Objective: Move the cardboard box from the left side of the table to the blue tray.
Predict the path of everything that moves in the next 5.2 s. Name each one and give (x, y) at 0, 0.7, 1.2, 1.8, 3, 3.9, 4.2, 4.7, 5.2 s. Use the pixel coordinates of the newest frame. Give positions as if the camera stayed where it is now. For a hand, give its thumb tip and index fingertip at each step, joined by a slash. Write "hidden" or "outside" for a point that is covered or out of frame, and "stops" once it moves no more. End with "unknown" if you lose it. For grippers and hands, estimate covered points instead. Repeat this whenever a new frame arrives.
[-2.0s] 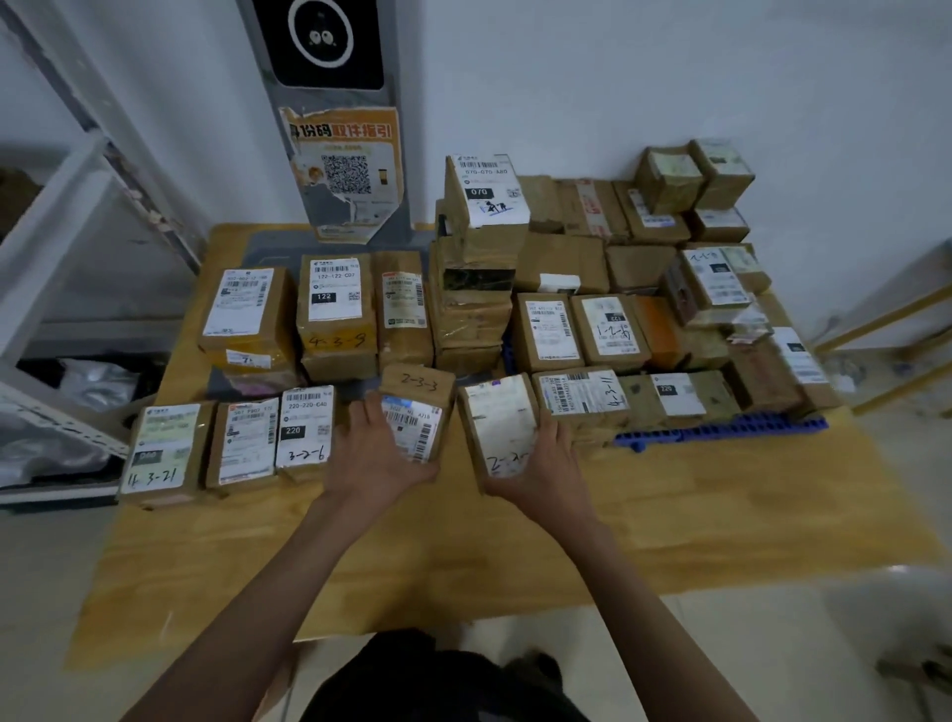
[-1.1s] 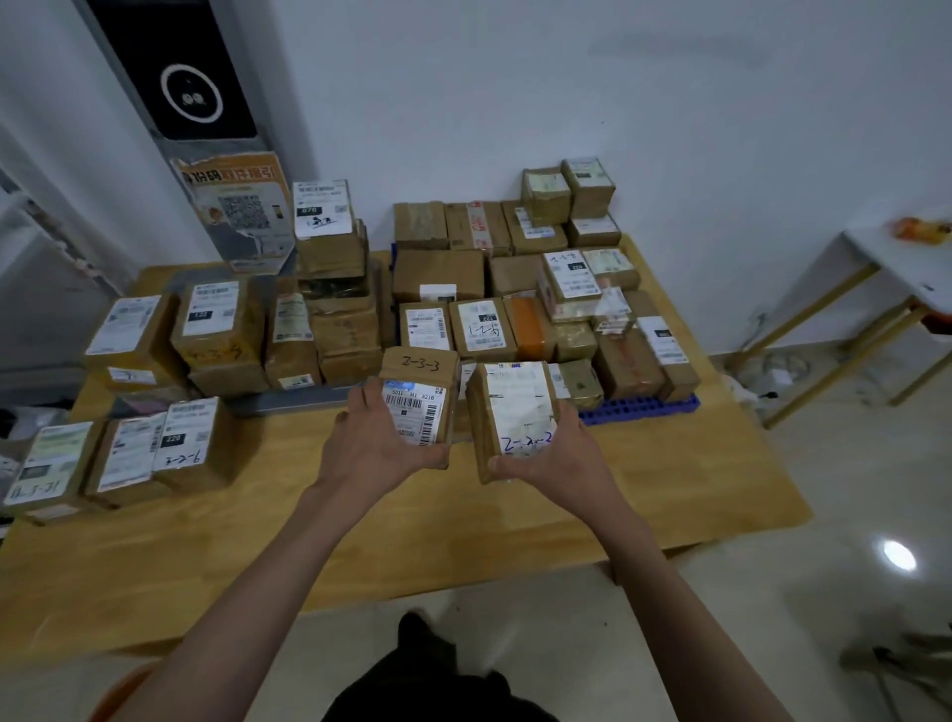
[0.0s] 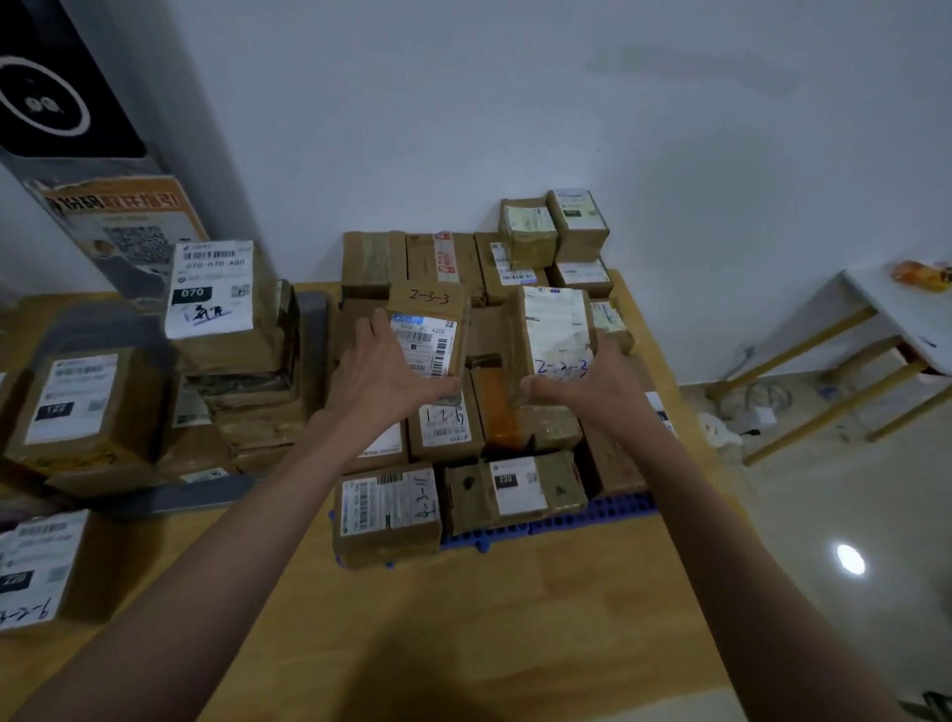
cardboard box marked 2-3-3: (427, 330) (466, 281) (484, 300) stops
cardboard box marked 2-2-3: (553, 335) (547, 272) (535, 290) stops
cardboard box labeled 220, marked 3-2-6: (45, 573) (45, 573) (45, 573) (45, 573) (45, 573) (45, 573) (45, 573) (44, 566) (61, 553)
left hand: (464, 386)/(394, 318) (506, 302)/(439, 249) (515, 317)/(458, 263) (483, 327)/(456, 280) (253, 596)/(238, 515) outside outside outside outside
right hand: (520, 382)/(581, 335) (526, 294)/(574, 260) (512, 308)/(560, 273) (523, 301)/(554, 267) (357, 547)/(348, 488) (125, 666)/(139, 601) (32, 657)/(81, 582) outside/(72, 557) outside/(88, 528)

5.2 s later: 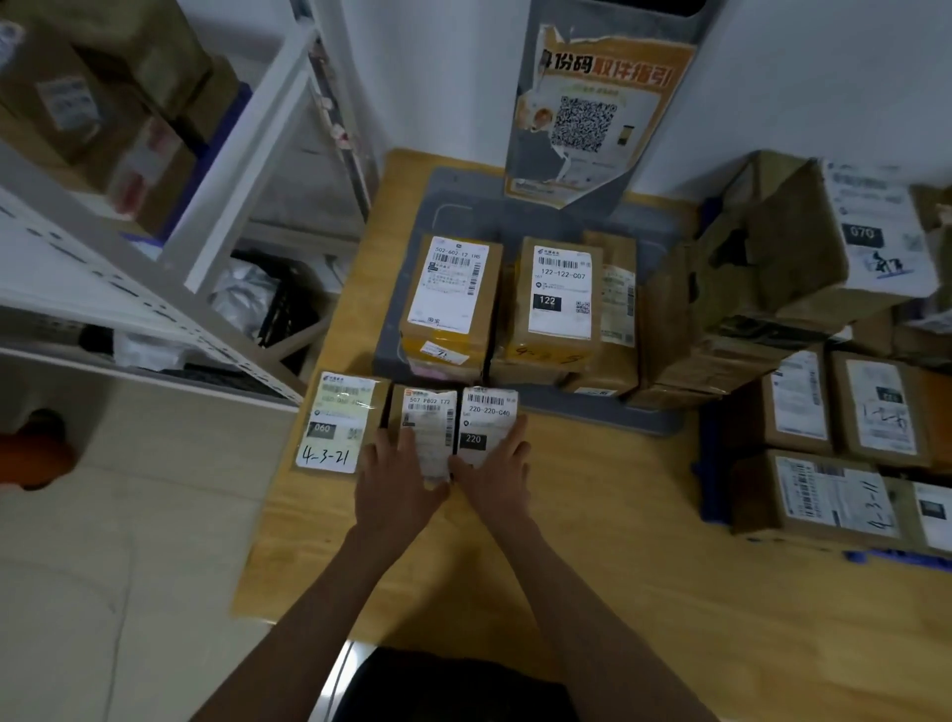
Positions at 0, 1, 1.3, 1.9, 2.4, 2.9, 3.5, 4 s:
cardboard box with long white 507 label: (425, 432) (460, 463) (477, 492) (654, 577) (887, 647) outside (943, 439) (913, 371)
cardboard box labeled 220, marked 3-2-6: (486, 426) (529, 479) (561, 506) (771, 615) outside outside outside outside
left hand: (452, 481)/(409, 431) (479, 527)/(423, 437) (497, 563)/(439, 468) (682, 683)/(619, 550) outside/(859, 614) outside outside/(925, 408) outside/(900, 334)
right hand: (451, 462)/(526, 416) (486, 520)/(558, 484) (526, 553)/(589, 523) (749, 672)/(805, 639) outside outside outside outside

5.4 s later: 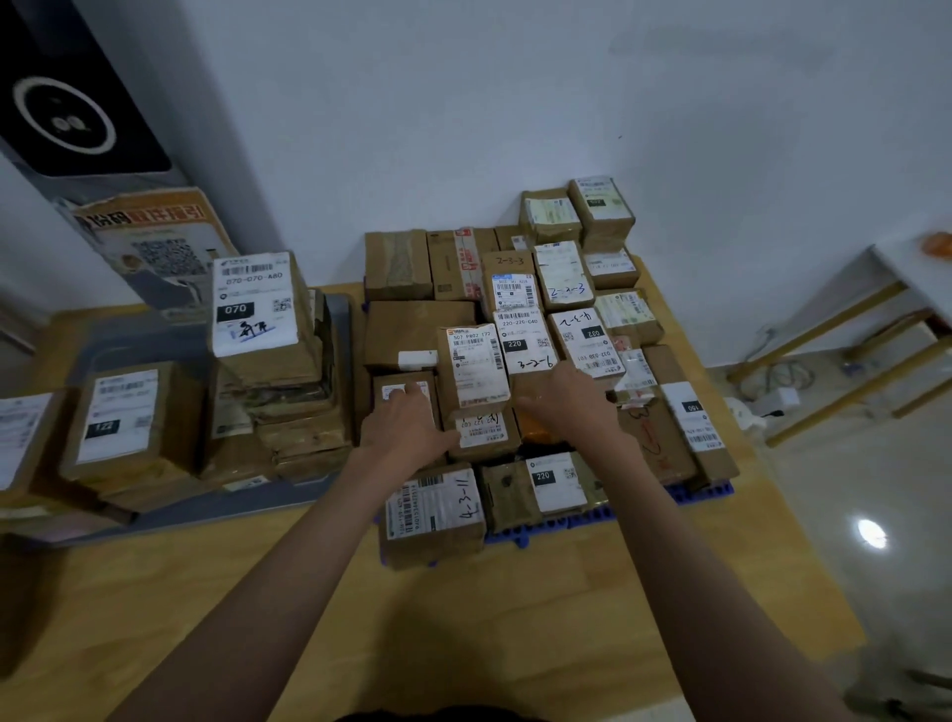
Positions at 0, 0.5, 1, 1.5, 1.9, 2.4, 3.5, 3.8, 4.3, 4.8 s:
cardboard box marked 4-3-21: outside outside outside outside outside outside (91, 629) (190, 626) (351, 627) (426, 647)
left hand: (462, 433)/(418, 393) (352, 535)/(336, 510) (230, 614)/(196, 551) (78, 692)/(28, 651) outside outside (18, 715)/(30, 617) (131, 703)/(152, 602) (313, 707)/(312, 590) (376, 719)/(389, 576)
right hand: (513, 400)/(547, 387) (416, 537)/(443, 488) (311, 585)/(326, 530) (167, 623)/(189, 566) (21, 660)/(60, 593) outside/(18, 644) (116, 691)/(164, 604) (212, 696)/(262, 604) (382, 690)/(418, 604) (452, 720)/(493, 631)

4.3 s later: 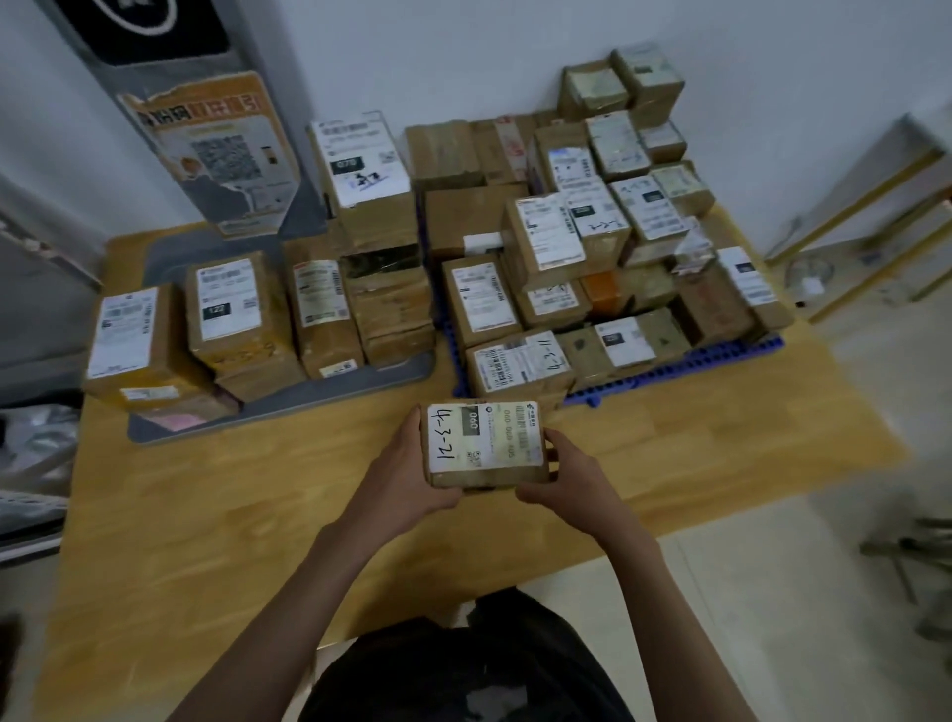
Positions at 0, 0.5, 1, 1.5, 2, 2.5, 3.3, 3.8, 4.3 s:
cardboard box marked 4-3-21: (485, 441) (552, 446) (637, 417) (645, 329) (608, 321) stops
cardboard box labeled 070: (363, 173) (363, 173) (363, 173) (363, 173) (363, 173) (363, 173) (363, 173) (358, 158) (347, 119)
left hand: (467, 498)/(452, 409) (520, 503)/(514, 395) (605, 474)/(600, 375) (638, 380)/(603, 311) (607, 364)/(577, 301) (602, 365)/(555, 305) (406, 325)/(364, 299) (364, 273)/(344, 203) (325, 220)/(302, 153)
right hand: (516, 489)/(531, 430) (581, 503)/(601, 442) (677, 472)/(684, 411) (690, 365)/(682, 322) (655, 347)/(646, 319) (656, 343)/(648, 309) (464, 266)/(467, 205) (329, 198)/(396, 155) (318, 152)/(393, 117)

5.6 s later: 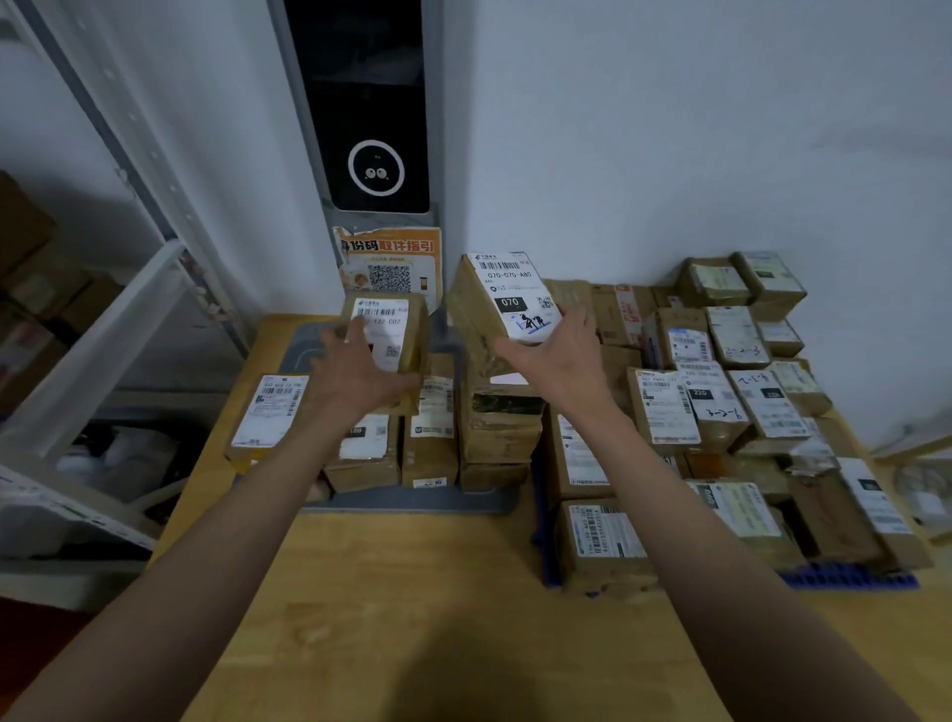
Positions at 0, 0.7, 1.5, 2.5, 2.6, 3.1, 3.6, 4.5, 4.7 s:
cardboard box labeled 070: (506, 304) (707, 304) (759, 268) (674, 277) stops
yellow-taped cardboard box labeled 122: (382, 342) (573, 256) (602, 261) (591, 257) (597, 259) (619, 268) (630, 276) stops
left hand: (421, 378)/(362, 318) (615, 303)/(557, 230) (647, 292)/(589, 237) (622, 278)/(576, 235) (628, 280)/(582, 237) (657, 282)/(606, 251) (664, 301)/(619, 270) (626, 289)/(608, 246) (607, 279)/(587, 238)
right hand: (491, 342)/(549, 308) (711, 350)/(768, 319) (769, 290)/(801, 283) (663, 283)/(706, 276) (661, 284)/(706, 280) (677, 296)/(695, 280) (683, 298)/(699, 289) (699, 275)/(705, 271) (705, 269)/(707, 266)

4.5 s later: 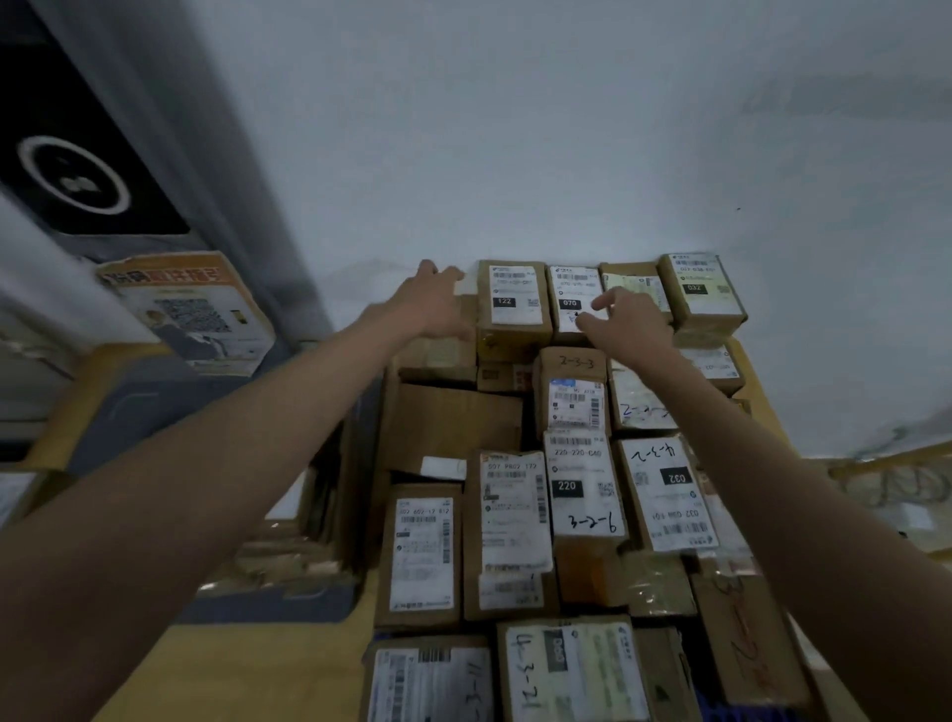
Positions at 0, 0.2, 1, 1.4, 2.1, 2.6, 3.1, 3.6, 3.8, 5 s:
black-taped cardboard box labeled 010: (283, 499) (283, 499) (283, 499) (266, 460) (448, 512) (740, 631) (882, 671) (882, 608) (856, 564) (821, 534)
left hand: (475, 335)/(461, 268) (412, 341)/(398, 272) (193, 565)/(178, 484) (196, 579)/(218, 511) (331, 701)/(366, 562) outside/(656, 662) outside/(829, 689) outside/(841, 629) (890, 697)/(836, 597) (831, 664)/(779, 569)
right hand: (576, 314)/(593, 303) (562, 320)/(576, 310) (282, 539)/(312, 523) (230, 559)/(253, 520) (422, 705)/(495, 624) outside/(836, 721) outside outside (914, 661)/(932, 590) (895, 625)/(931, 562)

